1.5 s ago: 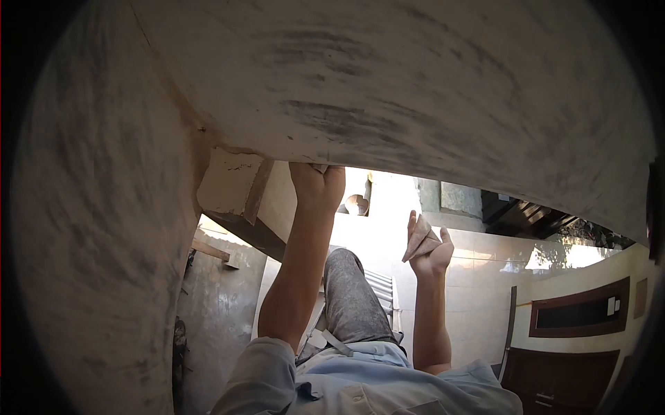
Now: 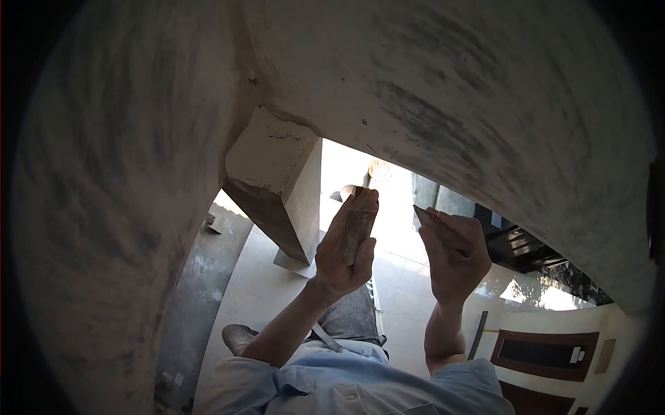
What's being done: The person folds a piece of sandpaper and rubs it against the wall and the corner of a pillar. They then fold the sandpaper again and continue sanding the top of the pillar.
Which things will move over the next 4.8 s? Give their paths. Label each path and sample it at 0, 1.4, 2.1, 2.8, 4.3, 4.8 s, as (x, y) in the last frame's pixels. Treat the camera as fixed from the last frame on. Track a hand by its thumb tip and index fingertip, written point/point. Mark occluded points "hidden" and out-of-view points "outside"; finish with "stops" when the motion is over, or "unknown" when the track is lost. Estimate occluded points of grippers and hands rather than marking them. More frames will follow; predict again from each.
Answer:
brown sandpaper sheet: (356, 228) (342, 202) (416, 221) hidden (423, 234) (416, 237)
triangular folded brown sandpaper: (433, 224) (409, 211) (427, 216) (449, 233) (430, 243) (426, 249)
left hand: (368, 234)/(370, 200) (346, 208)/(344, 173) (419, 226)/(416, 211) unknown
right hand: (417, 231)/(438, 214) (407, 202)/(417, 186) (432, 226)/(428, 206) (467, 243)/(446, 222) (442, 246)/(421, 233) (441, 247)/(418, 235)

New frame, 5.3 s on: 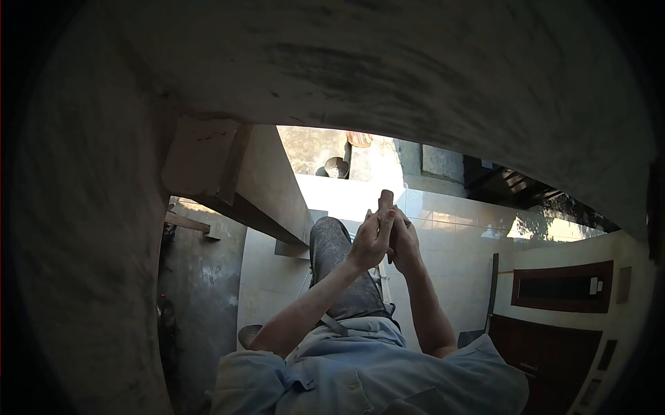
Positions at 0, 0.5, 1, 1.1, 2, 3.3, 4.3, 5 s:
brown sandpaper sheet: (386, 205) (371, 217) (366, 218) (365, 217) (359, 217) (368, 217) (371, 231) (379, 222)
triangular folded brown sandpaper: (401, 218) (400, 214) (403, 226) (402, 227) (392, 228) (400, 223) (391, 229) (405, 223)
left hand: (389, 215)/(389, 204) (363, 208)/(371, 207) (368, 219)/(368, 214) (368, 221)/(367, 216) (354, 213)/(359, 205) (368, 225)/(362, 219) (362, 254)/(364, 226) (379, 238)/(377, 232)
right hand: (397, 207)/(382, 211) (384, 215)/(386, 200) (388, 225)/(385, 221) (385, 227)/(383, 225) (381, 224)/(373, 215) (389, 215)/(388, 208) (370, 230)/(371, 226) (390, 220)/(387, 206)

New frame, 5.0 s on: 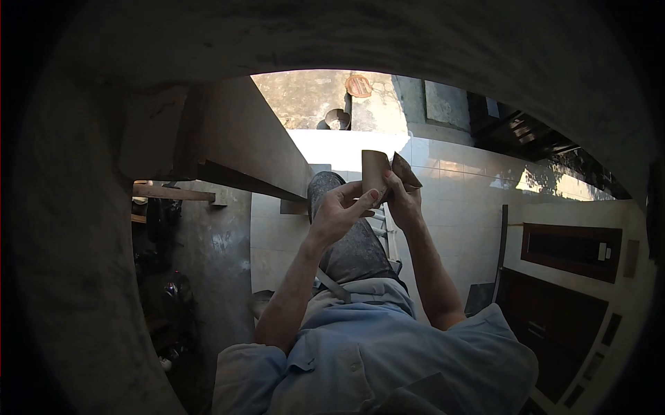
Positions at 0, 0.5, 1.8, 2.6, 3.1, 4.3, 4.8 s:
brown sandpaper sheet: (375, 174) (359, 177) (362, 177) (365, 174) (362, 182) (338, 174) (381, 160)
triangular folded brown sandpaper: (405, 174) (388, 181) (398, 180) (407, 178) (398, 182) (381, 182) (415, 171)
left hand: (375, 193)/(374, 186) (367, 191)/(364, 182) (360, 195)/(359, 189) (356, 185)/(356, 180) (378, 197)/(368, 200) (320, 147)/(348, 160) (310, 154)/(344, 160)
right hand: (388, 172)/(384, 156) (371, 185)/(368, 173) (377, 182)/(376, 171) (386, 176)/(380, 173) (377, 188)/(374, 177) (360, 190)/(361, 173) (390, 168)/(387, 168)

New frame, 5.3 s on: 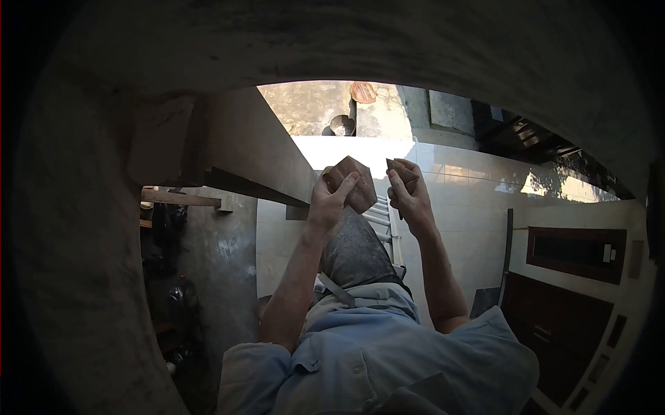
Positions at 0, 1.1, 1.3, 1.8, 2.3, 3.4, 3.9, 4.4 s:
brown sandpaper sheet: (353, 183) (350, 174) (339, 178) (272, 75) (240, 68) (251, 258) (241, 248) (243, 253)
triangular folded brown sandpaper: (401, 174) (367, 204) (402, 177) (394, 183) (395, 181) (283, 98) (275, 95) (257, 96)
left hand: (353, 174)/(355, 167) (345, 173)/(354, 177) (333, 174)/(338, 167) (285, 93)/(244, 47) (273, 67)/(217, 48) (260, 258)/(249, 231) (249, 250)/(241, 226) (253, 255)/(247, 235)
right hand: (390, 174)/(393, 164) (363, 210)/(357, 192) (393, 181)/(390, 165) (387, 186)/(383, 170) (386, 184)/(381, 169) (256, 93)/(278, 102) (243, 86)/(251, 90) (226, 81)/(233, 85)

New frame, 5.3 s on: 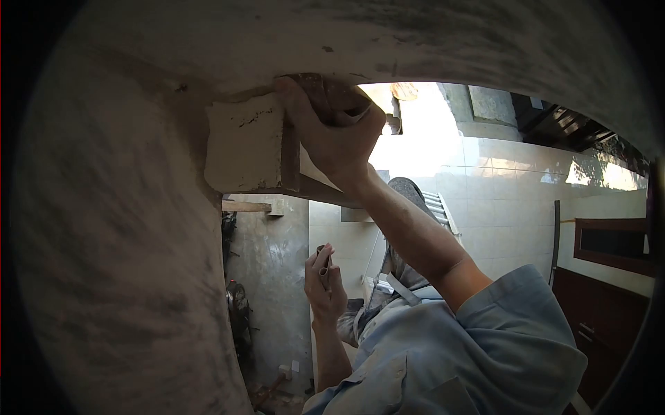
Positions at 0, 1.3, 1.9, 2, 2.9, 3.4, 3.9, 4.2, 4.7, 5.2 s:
brown sandpaper sheet: (324, 267) (332, 270) (343, 267) (343, 269) (329, 190) (326, 143) (320, 137) (338, 177) (339, 280) (262, 346)
triangular folded brown sandpaper: (330, 98) (383, 97) (401, 118) (401, 115) (388, 140) (375, 109) (374, 102) (386, 131) (449, 149) (359, 108)
left hand: (331, 265)/(324, 246) (341, 273)/(335, 256) (354, 268)/(350, 250) (354, 270)/(348, 250) (375, 157)/(349, 183) (354, 101)/(343, 125) (349, 95)/(342, 123) (376, 131)/(356, 161) (387, 257)/(359, 270) (258, 335)/(269, 335)
right hand: (287, 88)/(295, 79) (339, 87)/(336, 96) (397, 177)/(393, 78) (412, 173)/(392, 83) (390, 136)/(390, 140) (375, 89)/(395, 120) (374, 88)/(385, 119) (396, 155)/(409, 102) (418, 150)/(407, 134) (328, 99)/(327, 98)

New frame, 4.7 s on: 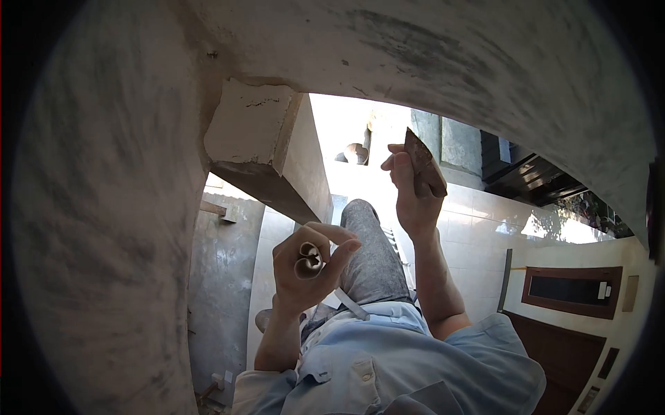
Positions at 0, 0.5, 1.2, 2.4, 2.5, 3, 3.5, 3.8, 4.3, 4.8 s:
brown sandpaper sheet: (309, 260) (213, 328) hidden hidden hidden hidden (244, 289) (253, 285) (266, 284) (260, 280)
triangular folded brown sandpaper: (424, 162) (358, 112) (354, 118) (355, 119) (356, 118) (422, 129) (391, 98) (389, 96) (391, 99) (394, 106)
left hand: (357, 245)/(330, 253) (211, 315)/(221, 319) (172, 367)/(122, 337) (171, 360)/(118, 337) (169, 358)/(118, 336) (171, 363)/(123, 328) (244, 295)/(235, 278) (275, 274)/(261, 280) (287, 272)/(276, 280) (279, 268)/(272, 279)
right hand: (398, 158)/(389, 145) (336, 98)/(333, 98) (326, 92)/(325, 95) (333, 100)/(332, 97) (335, 101)/(334, 99) (395, 121)/(412, 125) (360, 85)/(384, 89) (356, 79)/(383, 91) (360, 80)/(382, 90) (361, 87)/(382, 94)

